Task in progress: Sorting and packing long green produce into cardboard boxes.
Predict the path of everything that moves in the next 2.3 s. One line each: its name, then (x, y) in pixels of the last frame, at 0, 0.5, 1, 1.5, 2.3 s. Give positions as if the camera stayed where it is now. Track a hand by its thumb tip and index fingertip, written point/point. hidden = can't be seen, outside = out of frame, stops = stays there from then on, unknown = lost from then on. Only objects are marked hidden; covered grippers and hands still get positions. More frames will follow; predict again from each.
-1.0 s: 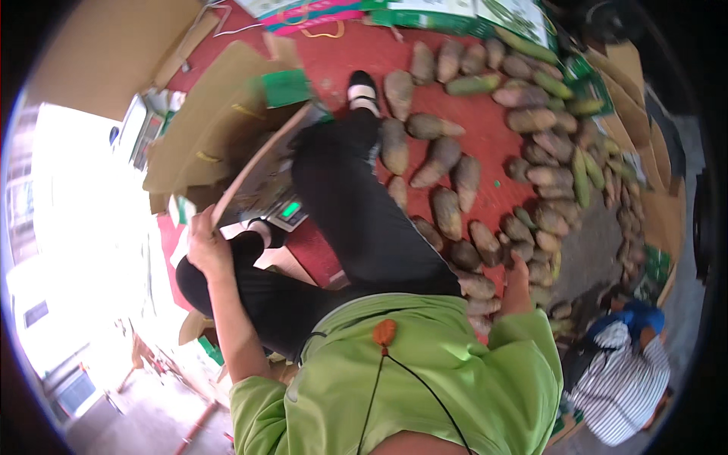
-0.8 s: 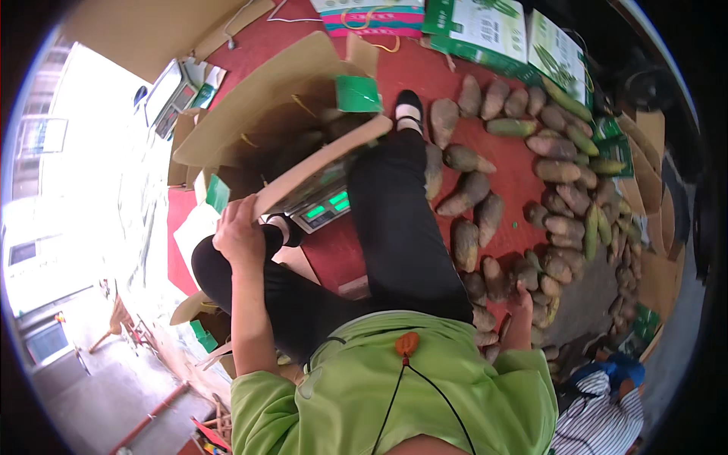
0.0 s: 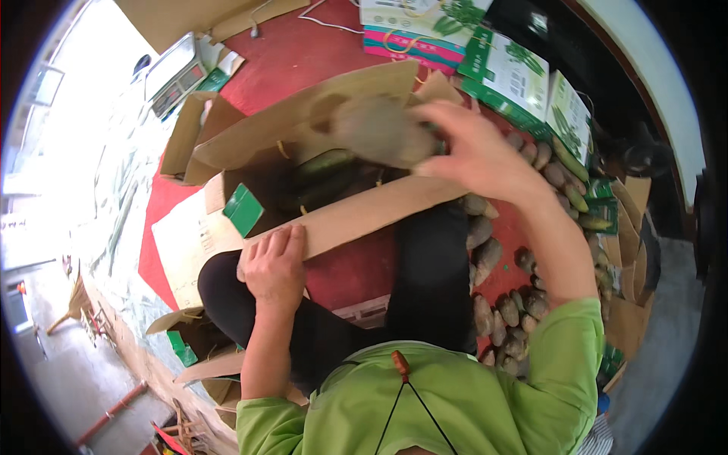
brown oblong cucumber: (482, 315) (482, 315) (487, 314) (480, 315) (466, 311)
open cardboard box with green flaps: (313, 165) (329, 155) (331, 153) (329, 144) (300, 142)
left hand: (294, 246)/(297, 226) (273, 240)/(280, 219) (267, 226)/(272, 209) (263, 215)/(266, 201) (237, 227)/(241, 205)
right hand: (424, 169)/(412, 114) (494, 191)/(495, 178) (470, 304)/(472, 297) (468, 317)/(466, 313) (489, 333)/(487, 341)

